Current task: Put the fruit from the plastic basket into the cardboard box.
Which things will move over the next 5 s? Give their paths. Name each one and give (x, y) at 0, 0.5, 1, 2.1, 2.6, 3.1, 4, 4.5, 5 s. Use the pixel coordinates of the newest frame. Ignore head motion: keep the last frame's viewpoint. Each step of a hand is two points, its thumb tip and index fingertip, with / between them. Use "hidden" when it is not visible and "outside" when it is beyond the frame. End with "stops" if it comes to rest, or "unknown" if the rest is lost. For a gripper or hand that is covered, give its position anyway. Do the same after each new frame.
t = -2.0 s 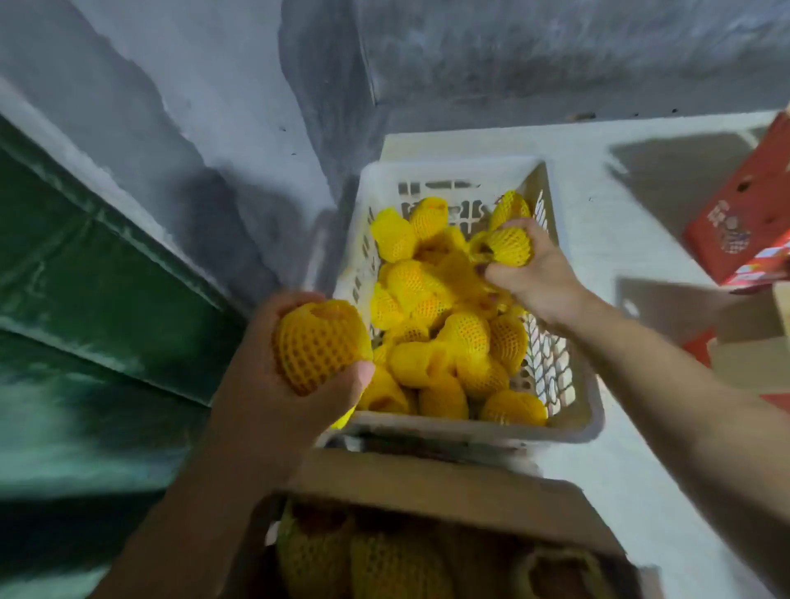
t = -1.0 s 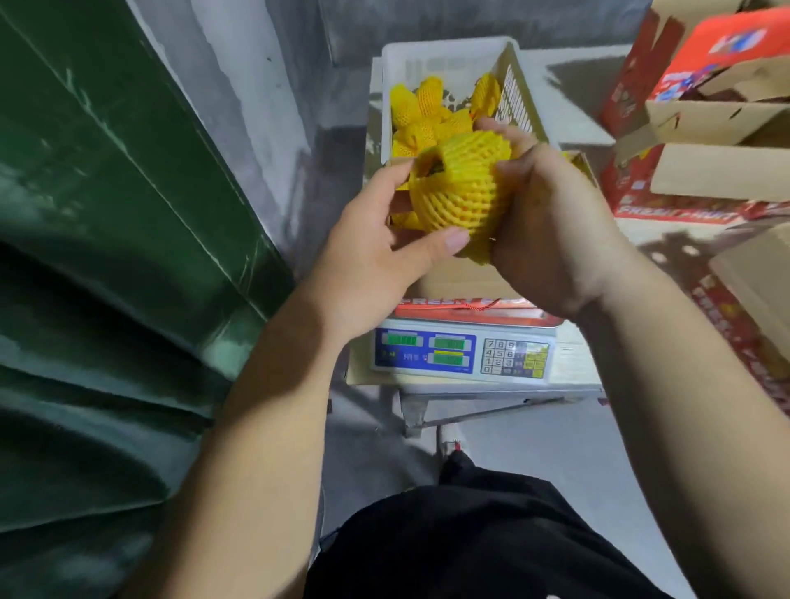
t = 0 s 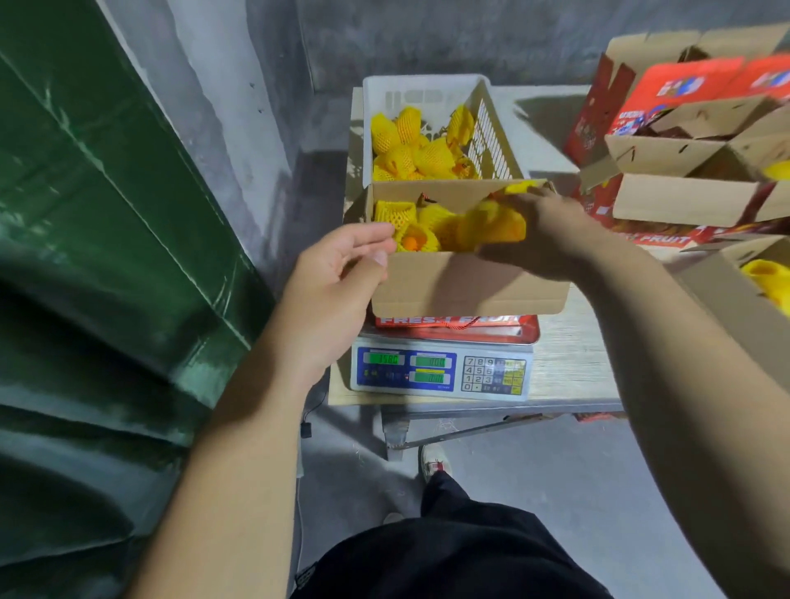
fruit in yellow foam net: (494, 225) hidden hidden (499, 246) stops
fruit in yellow foam net: hidden hidden hidden hidden (418, 210) (418, 210) (455, 136) (460, 186) (461, 210)
left hand: (380, 253)/(398, 223) (385, 258)/(400, 238) (371, 260)/(387, 236) (426, 190)/(440, 171) (435, 152)/(448, 141) (420, 217)/(425, 183) (459, 72)/(439, 153) (459, 187)/(445, 222) (413, 267)/(422, 264)
right hand: (482, 252)/(493, 204) (430, 268)/(432, 231) (442, 263)/(444, 231) (515, 262)/(486, 238) (478, 138)/(465, 142) (449, 209)/(436, 175) (458, 130)/(447, 78) (469, 168)/(473, 141) (462, 235)/(468, 176)

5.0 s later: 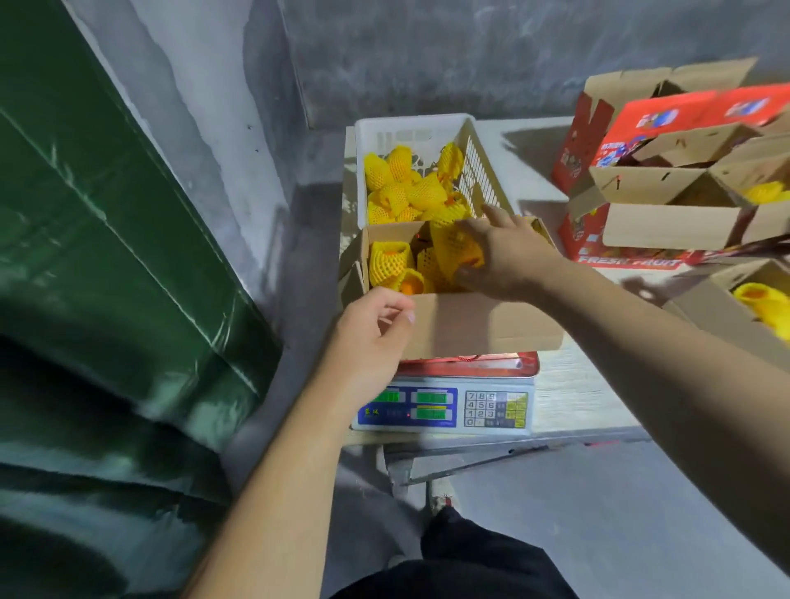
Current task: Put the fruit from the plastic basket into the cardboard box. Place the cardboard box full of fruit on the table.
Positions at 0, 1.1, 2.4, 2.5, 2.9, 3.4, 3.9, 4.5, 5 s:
fruit in yellow foam net: (454, 245) (686, 330) stops
open cardboard fruit box: (457, 296) (457, 296) (509, 282) (572, 279) (704, 361) (701, 350) (637, 363) (691, 342) (685, 326)
left hand: (408, 312)/(417, 307) (379, 312)/(394, 304) unknown
right hand: (456, 275)/(459, 217) (460, 315)/(441, 288) (657, 277)/(656, 293) (731, 282)/(721, 299) outside (771, 382)/outside (724, 360)/(739, 313) (771, 323)/(772, 305) (703, 307)/(705, 279)

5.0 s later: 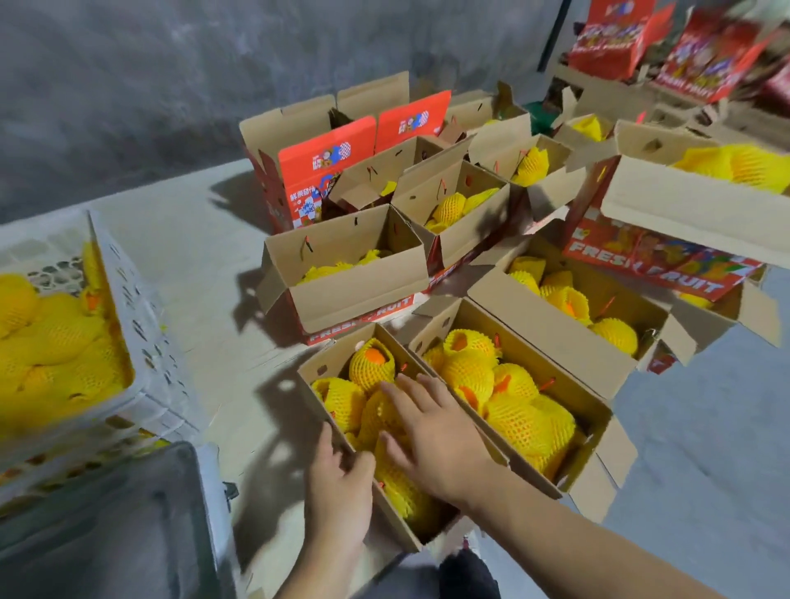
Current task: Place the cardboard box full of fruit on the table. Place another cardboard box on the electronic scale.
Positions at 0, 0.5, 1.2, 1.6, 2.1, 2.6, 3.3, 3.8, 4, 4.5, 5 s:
open cardboard fruit box: (389, 438) (385, 372) stops
open cardboard fruit box: (346, 272) (346, 272) (355, 278) (351, 282) (346, 284) (324, 292) stops
open cardboard fruit box: (454, 210) (454, 210) (454, 210) (454, 210) (454, 210) (441, 216) (423, 225) (466, 200) (460, 184) (444, 234) (324, 325)
left hand: (362, 452)/(321, 420) (405, 308)/(399, 290) (337, 303)/(300, 271) (297, 311)/(281, 302) (283, 312)/(271, 306) (388, 236)/(377, 227) (409, 260)/(370, 233) (446, 216)/(420, 212) (426, 178)/(420, 195) (383, 212)/(392, 249) (197, 361)/(239, 452)
right hand: (382, 432)/(383, 380) (440, 283)/(426, 260) (425, 266)/(430, 278) (418, 265)/(416, 232) (416, 246)/(410, 250) (411, 261)/(408, 262) (496, 196)/(487, 190) (530, 120)/(507, 98) (529, 89)/(507, 64) (505, 185)/(510, 82) (476, 336)/(426, 248)

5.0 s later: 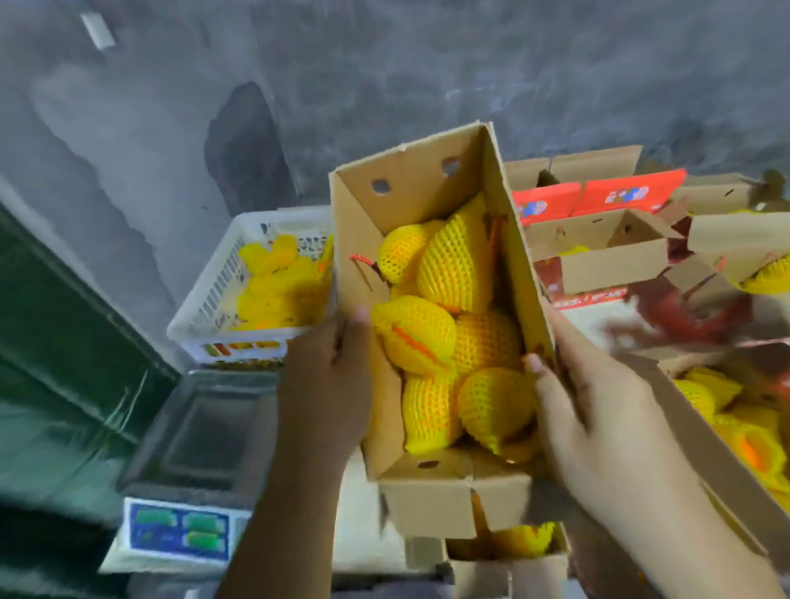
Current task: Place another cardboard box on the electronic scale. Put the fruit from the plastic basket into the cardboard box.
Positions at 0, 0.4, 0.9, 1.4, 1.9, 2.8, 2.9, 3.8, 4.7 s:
open cardboard fruit box: (438, 321) (164, 436) (224, 414) (232, 422) (223, 417) (247, 406) stops
left hand: (359, 307)/(357, 365) (45, 473)/(47, 504) (174, 432)/(184, 449) (111, 371)/(119, 338) (102, 377)/(122, 364) (11, 435)/(27, 416) (12, 439)/(28, 421) (43, 381)/(63, 376) (270, 287)/(266, 263)
right hand: (535, 367)/(527, 291) (221, 387)/(162, 374) (237, 357)/(207, 354) (274, 372)/(292, 361) (211, 379)/(258, 362) (133, 455)/(138, 424) (124, 457)/(127, 431) (108, 407)/(108, 387) (286, 305)/(294, 264)

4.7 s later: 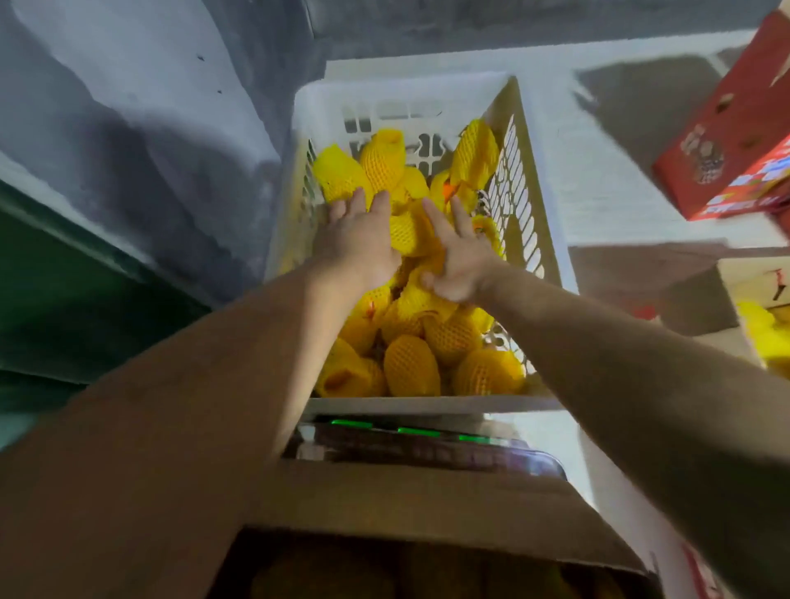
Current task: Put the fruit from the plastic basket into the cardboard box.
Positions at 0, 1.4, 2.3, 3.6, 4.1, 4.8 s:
fruit in yellow foam net: hidden (357, 280) (362, 299) outside outside outside
fruit in yellow foam net: hidden (451, 265) (449, 267) outside outside outside
left hand: (394, 250)/(377, 198) (388, 288)/(346, 250) (384, 312)/(343, 263) unknown
right hand: (420, 280)/(427, 200) (467, 265)/(463, 215) (435, 276)/(446, 250) unknown

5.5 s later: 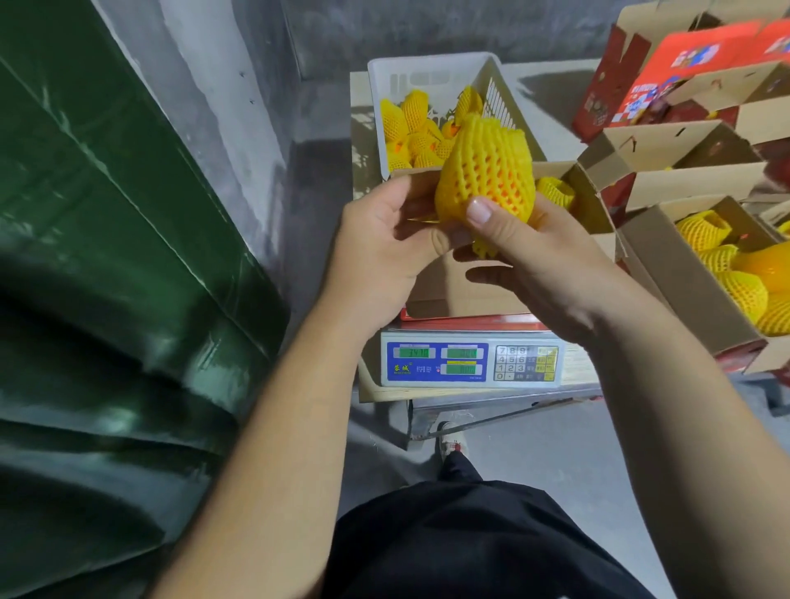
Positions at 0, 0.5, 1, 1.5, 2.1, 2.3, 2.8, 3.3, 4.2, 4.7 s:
fruit in yellow foam net: (486, 179) (491, 198) (535, 234) stops
fruit in yellow foam net: hidden hidden hidden hidden hidden hidden (420, 212) (426, 212) (425, 129) (429, 199)
fruit in yellow foam net: (467, 211) (467, 211) (467, 211) (467, 211) (467, 211) (467, 211) (467, 211) (469, 214) (504, 107) (475, 115)
left hand: (461, 222)/(450, 180) (455, 233)/(458, 209) (423, 228)/(440, 202) (412, 239)/(438, 217) (446, 153)/(458, 140) (448, 102)/(457, 96) (425, 193)/(413, 188) (429, 193)/(413, 180) (416, 87)/(396, 102) (456, 179)/(442, 150)
right hand: (470, 204)/(458, 200) (476, 222)/(475, 200) (542, 240)/(581, 173) (494, 239)/(492, 213) (494, 159)/(484, 145) (505, 94)/(495, 84) (475, 198)/(451, 170) (482, 209)/(462, 184) (499, 94)/(505, 116) (483, 70)/(440, 116)

